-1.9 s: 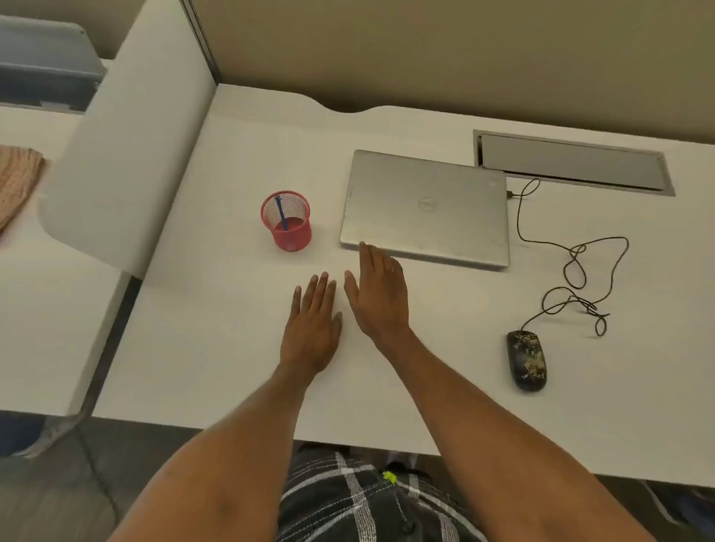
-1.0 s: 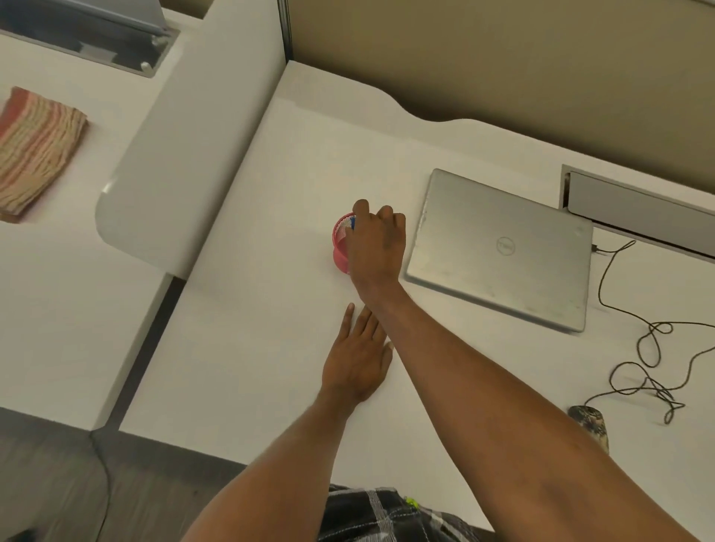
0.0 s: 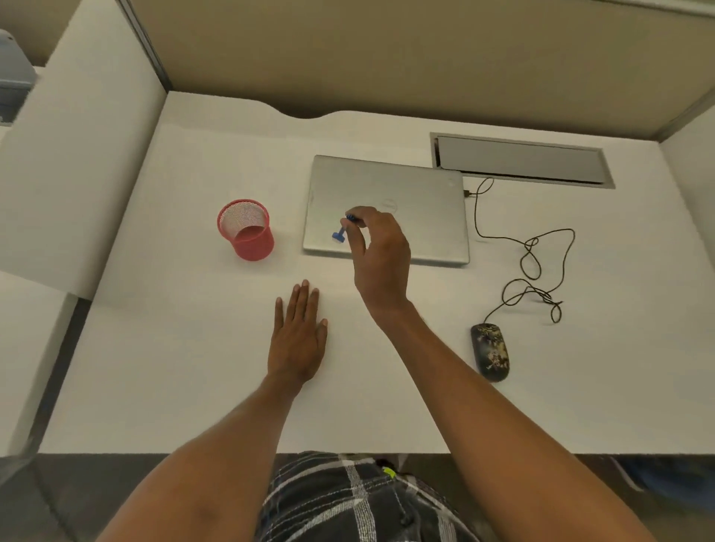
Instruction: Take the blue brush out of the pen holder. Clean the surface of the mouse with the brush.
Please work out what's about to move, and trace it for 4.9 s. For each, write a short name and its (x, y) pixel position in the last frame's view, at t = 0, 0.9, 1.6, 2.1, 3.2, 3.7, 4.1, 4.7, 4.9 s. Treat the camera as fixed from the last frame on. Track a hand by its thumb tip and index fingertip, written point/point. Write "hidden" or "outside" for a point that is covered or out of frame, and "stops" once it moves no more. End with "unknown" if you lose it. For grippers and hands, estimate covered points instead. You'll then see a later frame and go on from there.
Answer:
small blue brush: (345, 227) (552, 330) (588, 365) (584, 379) (561, 417) (524, 487) (508, 541) outside outside
black wired mouse: (490, 351) (490, 351) (490, 351) (490, 352) (478, 384) (447, 440) (441, 487) (466, 506) (474, 512)
left hand: (321, 319)/(311, 288) (480, 359)/(458, 316) (506, 393)/(479, 312) (504, 389)/(479, 316) (489, 424)/(469, 349) (455, 489)/(438, 396) outside/(435, 440) outside/(457, 459) outside/(464, 464)
right hand: (350, 222)/(351, 216) (560, 326)/(561, 320) (598, 364)/(599, 357) (594, 378)/(595, 370) (573, 417)/(574, 407) (540, 487)/(544, 474) outside/(519, 532) outside/(538, 539) outside

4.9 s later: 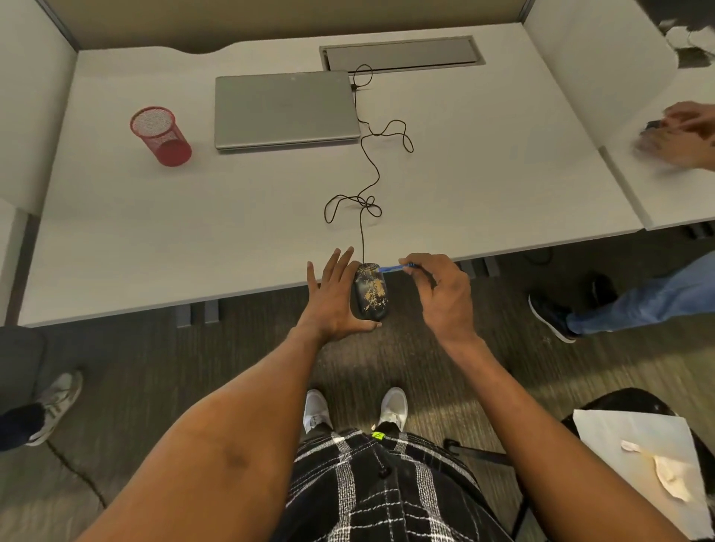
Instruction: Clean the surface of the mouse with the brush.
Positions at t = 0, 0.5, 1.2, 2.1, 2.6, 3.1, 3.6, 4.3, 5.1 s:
small blue brush: (399, 268) (405, 269) (406, 275) (397, 273) (400, 279) (405, 288) (411, 279) (412, 287) (403, 293)
black wired mouse: (371, 292) (380, 294) (382, 294) (382, 291) (384, 296) (388, 308) (389, 314) stops
left hand: (381, 323)/(358, 259) (392, 327)/(366, 261) (393, 325)/(366, 260) (392, 324)/(366, 258) (394, 327)/(370, 262) (397, 340)/(375, 274) (396, 347)/(377, 280) stops
right hand: (410, 269)/(407, 258) (417, 266)/(414, 260) (417, 268)/(420, 263) (406, 268)/(408, 261) (406, 277)/(408, 270) (412, 286)/(414, 280) (420, 276)/(421, 270) (420, 287)/(422, 280) (406, 297)/(409, 287)

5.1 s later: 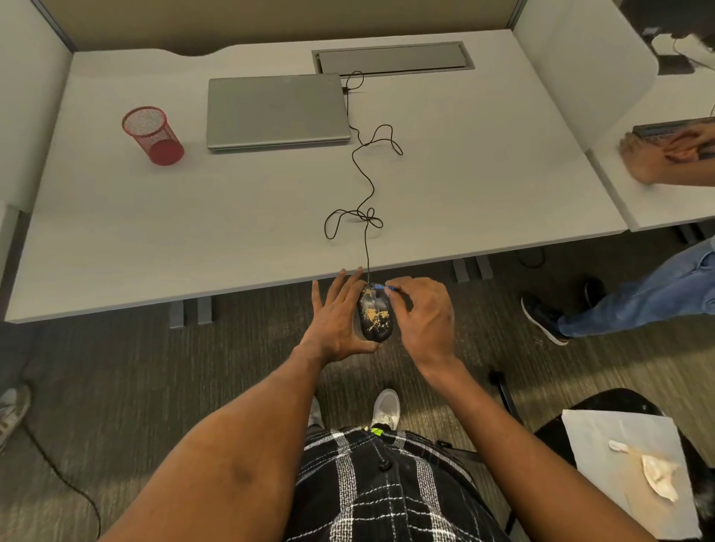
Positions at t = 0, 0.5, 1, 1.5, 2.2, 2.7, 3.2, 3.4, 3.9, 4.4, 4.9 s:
small blue brush: (387, 288) (384, 287) (371, 302) (383, 286) (373, 295) (403, 296) (410, 301) (392, 312) (388, 289) (396, 295) (397, 299)
right hand: (390, 293)/(393, 283) (391, 283)/(395, 278) (376, 298)/(380, 290) (385, 291)/(390, 281) (381, 296)/(383, 285) (412, 297)/(413, 288) (418, 305)/(421, 294) (400, 315)/(403, 304) (396, 297)/(398, 286) (404, 302)/(406, 290) (413, 296)/(411, 291)

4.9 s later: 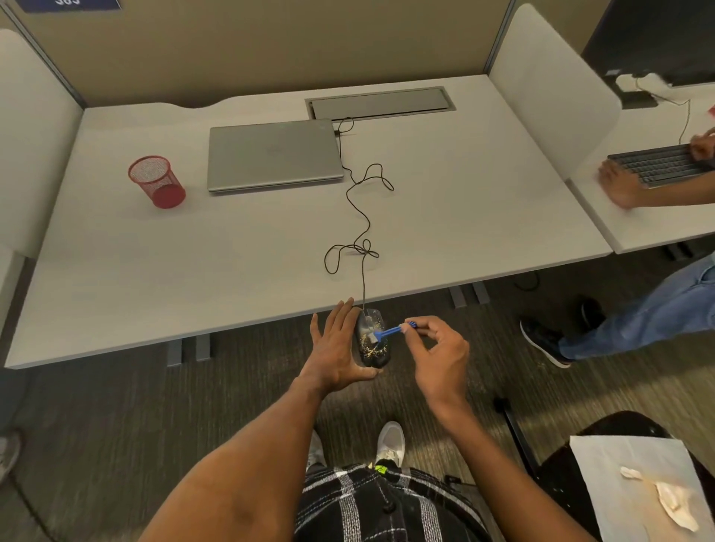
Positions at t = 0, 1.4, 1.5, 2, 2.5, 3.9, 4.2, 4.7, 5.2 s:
small blue brush: (393, 331) (398, 311) (403, 304) (388, 327) (386, 317) (392, 323) (386, 336) stops
left hand: (383, 370)/(357, 305) (383, 372)/(362, 306) (385, 373)/(363, 306) (383, 367)/(360, 300) (383, 364)/(361, 299) (383, 356)/(359, 293) stops
right hand: (408, 327)/(406, 322) (412, 305)/(412, 300) (413, 303)/(413, 297) (400, 324)/(398, 317) (396, 324)/(395, 314) (402, 336)/(404, 324) (395, 345)/(395, 335) (395, 353)/(395, 342) (399, 339)/(398, 334)

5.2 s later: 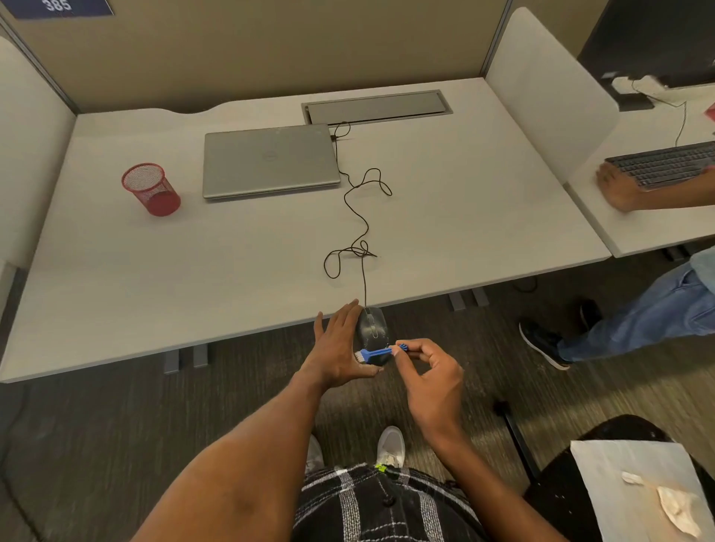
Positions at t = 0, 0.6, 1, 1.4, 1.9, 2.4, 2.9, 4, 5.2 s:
small blue brush: (382, 352) (378, 343) (386, 334) (386, 325) (388, 320) (397, 322) (409, 337) (408, 355) (408, 317)
right hand: (398, 351)/(396, 346) (386, 360)/(384, 347) (394, 347)/(394, 333) (394, 338)/(394, 325) (396, 327)/(395, 318) (409, 323)/(405, 317) (422, 338)/(417, 332) (426, 361)/(420, 352) (421, 323)/(416, 314)

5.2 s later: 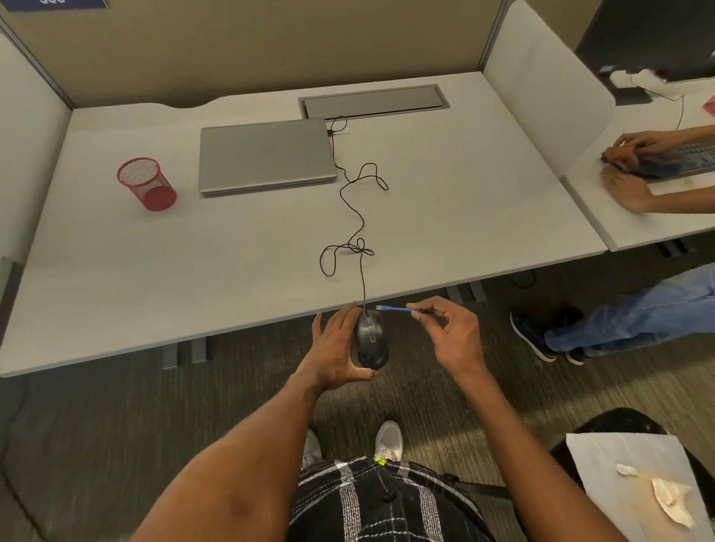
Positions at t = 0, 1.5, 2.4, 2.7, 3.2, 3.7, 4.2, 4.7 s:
small blue brush: (402, 310) (370, 326) (380, 332) (382, 359) (384, 347) (386, 332) (383, 333) (383, 321)
right hand: (415, 315)/(410, 306) (383, 335)/(376, 326) (391, 341)/(385, 329) (392, 361)/(385, 350) (395, 345)/(392, 338) (393, 331)/(392, 318) (387, 326)/(388, 322) (387, 308)/(389, 308)

